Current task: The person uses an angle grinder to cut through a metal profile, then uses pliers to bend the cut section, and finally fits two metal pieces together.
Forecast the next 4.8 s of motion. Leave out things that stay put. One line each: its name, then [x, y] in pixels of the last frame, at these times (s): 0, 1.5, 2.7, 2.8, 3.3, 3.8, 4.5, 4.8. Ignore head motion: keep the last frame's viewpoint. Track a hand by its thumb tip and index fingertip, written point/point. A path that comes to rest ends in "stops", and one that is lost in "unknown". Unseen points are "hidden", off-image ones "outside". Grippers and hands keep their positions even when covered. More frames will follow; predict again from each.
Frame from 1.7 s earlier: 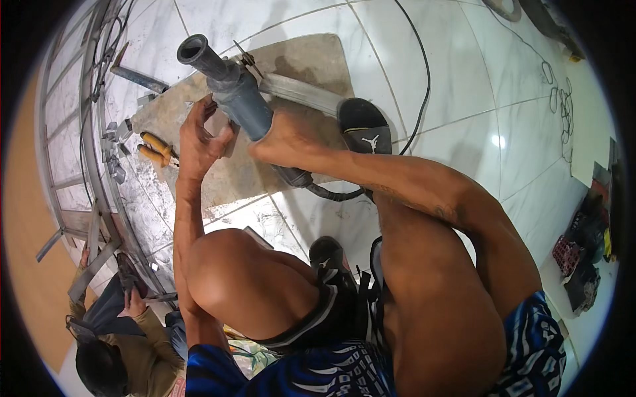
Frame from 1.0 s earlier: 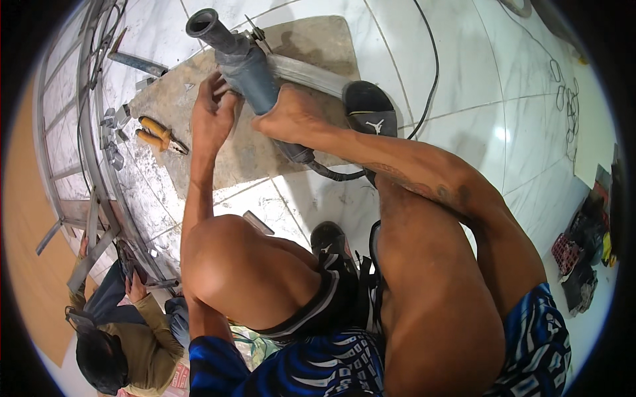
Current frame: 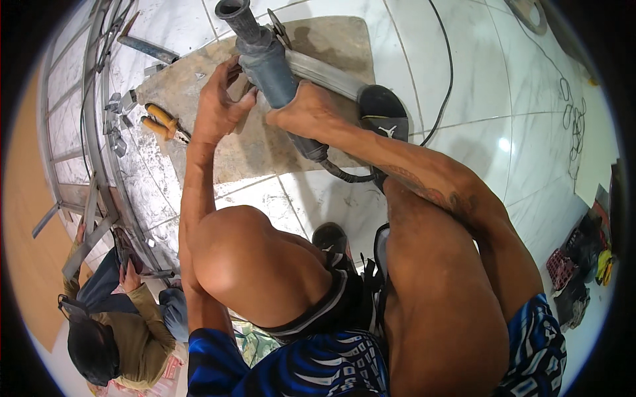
left hand: [255, 92]/[240, 57] [297, 82]/[289, 91] [298, 81]/[288, 95] [298, 81]/[286, 95] [292, 79]/[271, 92] [293, 81]/[273, 94] [290, 80]/[280, 97] [291, 80]/[279, 97]

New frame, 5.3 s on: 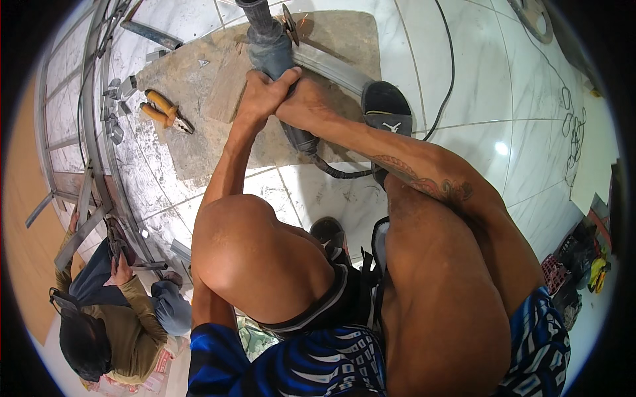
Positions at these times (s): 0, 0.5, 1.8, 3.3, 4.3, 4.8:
left hand: [295, 71]/[281, 87] [293, 72]/[282, 88] [296, 72]/[290, 85] [300, 76]/[292, 90] [300, 78]/[293, 91] [304, 80]/[297, 93]
right hand: [269, 104]/[282, 101] [268, 105]/[278, 101] [269, 102]/[281, 94] [273, 107]/[283, 100] [276, 111]/[286, 108] [281, 112]/[290, 107]

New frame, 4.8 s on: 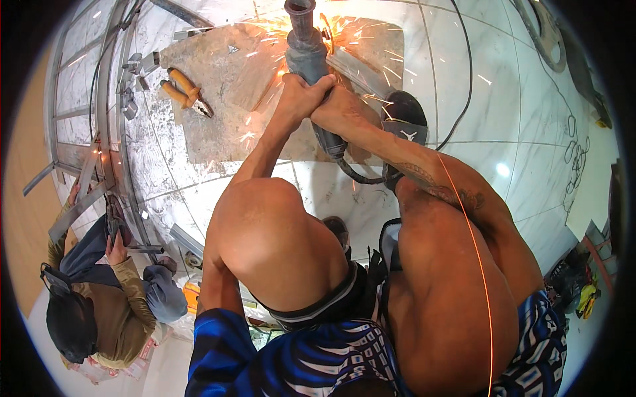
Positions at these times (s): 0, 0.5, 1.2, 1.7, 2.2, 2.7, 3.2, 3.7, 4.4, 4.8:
left hand: [332, 80]/[323, 92] [332, 78]/[323, 91] [330, 78]/[317, 92] [330, 78]/[318, 94] [335, 81]/[314, 90] [337, 80]/[304, 86] [330, 81]/[318, 95] [334, 82]/[315, 91] [340, 83]/[319, 94] [338, 83]/[309, 91]

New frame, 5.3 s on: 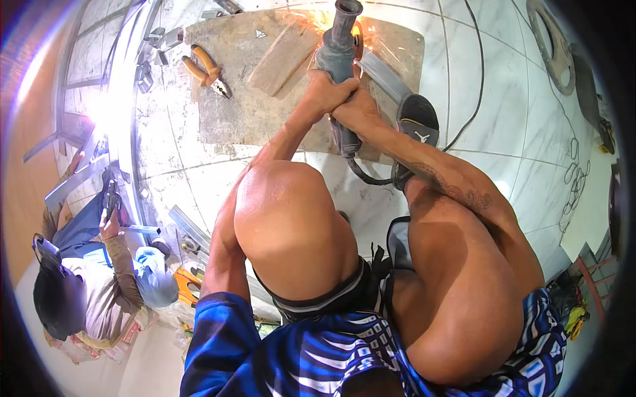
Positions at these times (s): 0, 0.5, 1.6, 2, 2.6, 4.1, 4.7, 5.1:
blue-grey angle grinder: [340, 71] [335, 71] [339, 71] [337, 71] [333, 25] [373, 22] [322, 63] [327, 59]
left hand: [352, 80]/[329, 88] [355, 81]/[322, 82] [354, 81]/[333, 82] [355, 81]/[321, 82] [361, 24]/[327, 29] [394, 23]/[366, 29] [341, 68]/[324, 79] [345, 64]/[329, 76]
right hand: [319, 100]/[327, 101] [319, 103]/[327, 98] [325, 100]/[331, 95] [331, 107]/[333, 102] [323, 53]/[335, 49] [349, 53]/[362, 54] [308, 92]/[314, 97] [319, 92]/[323, 96]

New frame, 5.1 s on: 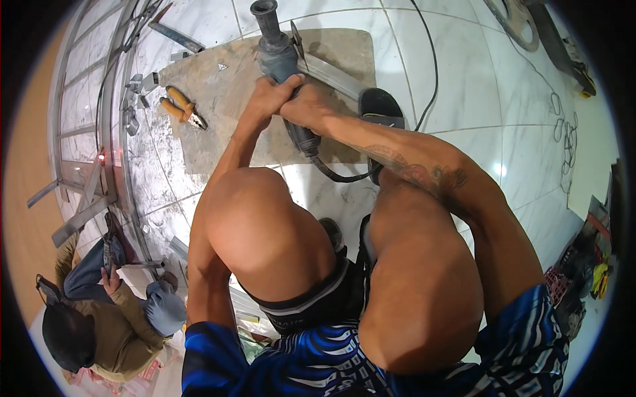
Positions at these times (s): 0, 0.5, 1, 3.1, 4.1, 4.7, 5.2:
blue-grey angle grinder: [285, 75] [289, 73] [288, 74] [293, 57] [384, 29] [376, 39] [350, 60]
grey rectangular metal profile: [334, 77] [334, 77] [334, 77] hidden [345, 85] [332, 112] [247, 196]
left hand: [301, 76]/[293, 91] [304, 76]/[299, 88] [304, 76]/[298, 90] [309, 57]/[306, 68] [366, 80]/[332, 92] [340, 109]/[316, 110] [223, 181]/[252, 164]
right hand: [282, 106]/[288, 109] [282, 105]/[291, 109] [285, 106]/[293, 110] [298, 92]/[309, 88] [393, 55]/[407, 41] [391, 62]/[397, 44] [369, 78]/[371, 56]

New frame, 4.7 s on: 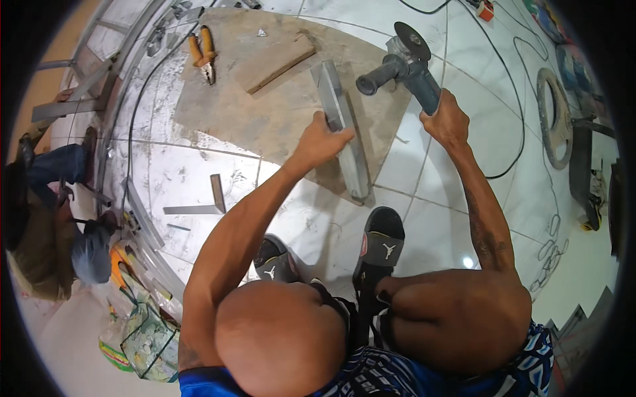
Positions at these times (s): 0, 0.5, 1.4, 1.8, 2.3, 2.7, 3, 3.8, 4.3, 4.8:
blue-grey angle grinder: [421, 83] [386, 91] [392, 100] [384, 104] [382, 111] stops
grey rectangular metal profile: [341, 129] [210, 164] [211, 186] [201, 198] [189, 201] [189, 200] [187, 200] [188, 225] [202, 227] [204, 228]
yellow-handled pliers: [205, 56] [205, 56] [205, 56] [205, 56] [205, 56] [219, 51] [211, 54] [210, 122] [246, 144] [247, 147]
left hand: [351, 131]/[326, 121] [190, 141]/[231, 140] [213, 173]/[213, 165] [185, 186]/[215, 173] [172, 190]/[206, 173] [178, 193]/[203, 181] [174, 194]/[202, 181] [188, 223]/[211, 214] [203, 233]/[223, 228] [203, 238]/[228, 223]
right hand: [424, 112]/[439, 98] [395, 117]/[409, 96] [389, 131]/[413, 109] [387, 145]/[397, 118] [220, 35]/[210, 32] [214, 54]/[211, 45] [213, 50]/[213, 42] [242, 119]/[238, 94] [287, 141]/[268, 119] [286, 142]/[269, 124]

